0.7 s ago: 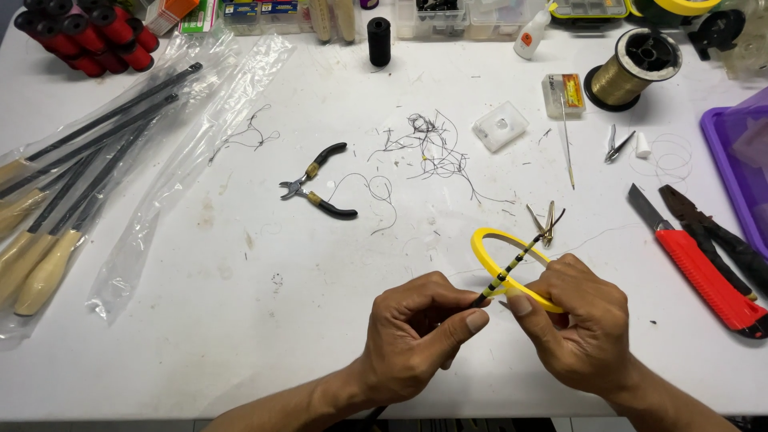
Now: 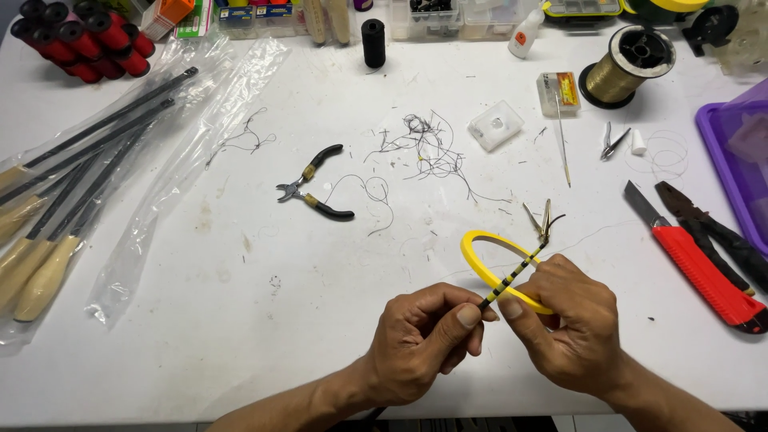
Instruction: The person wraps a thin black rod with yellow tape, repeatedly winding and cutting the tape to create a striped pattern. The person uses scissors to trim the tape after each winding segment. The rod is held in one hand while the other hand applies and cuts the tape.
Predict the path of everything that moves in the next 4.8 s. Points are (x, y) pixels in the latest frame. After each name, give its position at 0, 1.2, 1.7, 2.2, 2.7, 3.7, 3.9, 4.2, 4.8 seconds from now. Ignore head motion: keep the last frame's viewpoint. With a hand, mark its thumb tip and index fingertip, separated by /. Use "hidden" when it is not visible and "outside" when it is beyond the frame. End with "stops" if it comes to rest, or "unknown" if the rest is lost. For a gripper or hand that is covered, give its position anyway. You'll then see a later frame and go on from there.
thin black rod with yellow stripes: (486, 302) (492, 302) (506, 279) (549, 258) (500, 338) (498, 340) (491, 331) (495, 319) (474, 294)
thin yellow tape roll: (510, 272) (472, 295) (499, 255) (571, 213) (485, 303) (481, 309) (480, 298) (489, 288) (470, 284)
left hand: (471, 310)/(492, 318) (481, 317)/(495, 334) (470, 303)/(469, 316) (494, 326)/(489, 318) (495, 353)/(493, 342) (494, 353)/(496, 345) (489, 342)/(501, 317) (485, 343)/(469, 353) (465, 309)/(473, 313)
right hand: (508, 300)/(498, 312) (508, 303)/(489, 295) (535, 249)/(527, 245) (610, 206)/(597, 202) (531, 325)/(507, 317) (527, 324)/(505, 319) (520, 312)/(500, 304) (530, 299)/(511, 293) (501, 307)/(488, 274)

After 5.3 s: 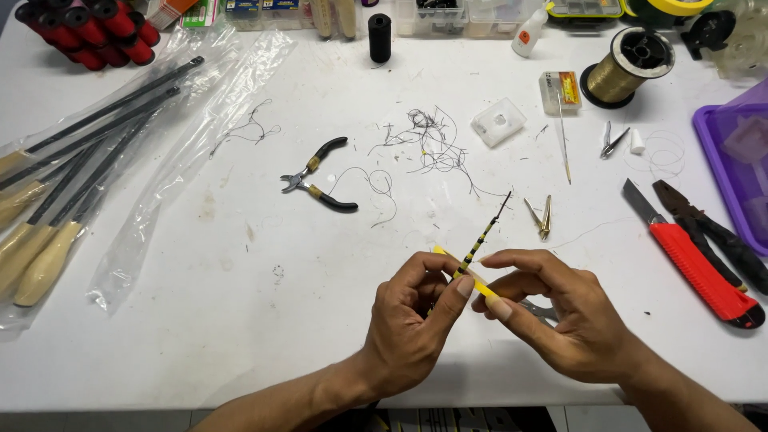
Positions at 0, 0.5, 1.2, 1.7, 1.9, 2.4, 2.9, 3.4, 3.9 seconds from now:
thin yellow tape roll: (472, 278) (492, 299) (491, 303) (491, 306) (494, 305) (485, 301) (479, 300) (532, 216) (575, 222)
black-handled scissors: (541, 314) (544, 318) (579, 290) (559, 281) (548, 282) (600, 263) (542, 319) stops
left hand: (468, 283)/(466, 282) (471, 290)/(468, 282) (474, 294)/(470, 285) (475, 294)/(470, 285) (475, 294)/(471, 285) (470, 289)/(469, 287) (469, 289)/(468, 287) (451, 296)/(453, 251) (457, 290)/(450, 245)
right hand: (496, 306)/(487, 262) (560, 355)/(556, 306) (623, 322)/(576, 260) (601, 297)/(552, 250) (594, 278)/(541, 251) (638, 316)/(605, 233) (552, 335)/(543, 281) (539, 276)/(535, 249) (546, 259)/(563, 240)

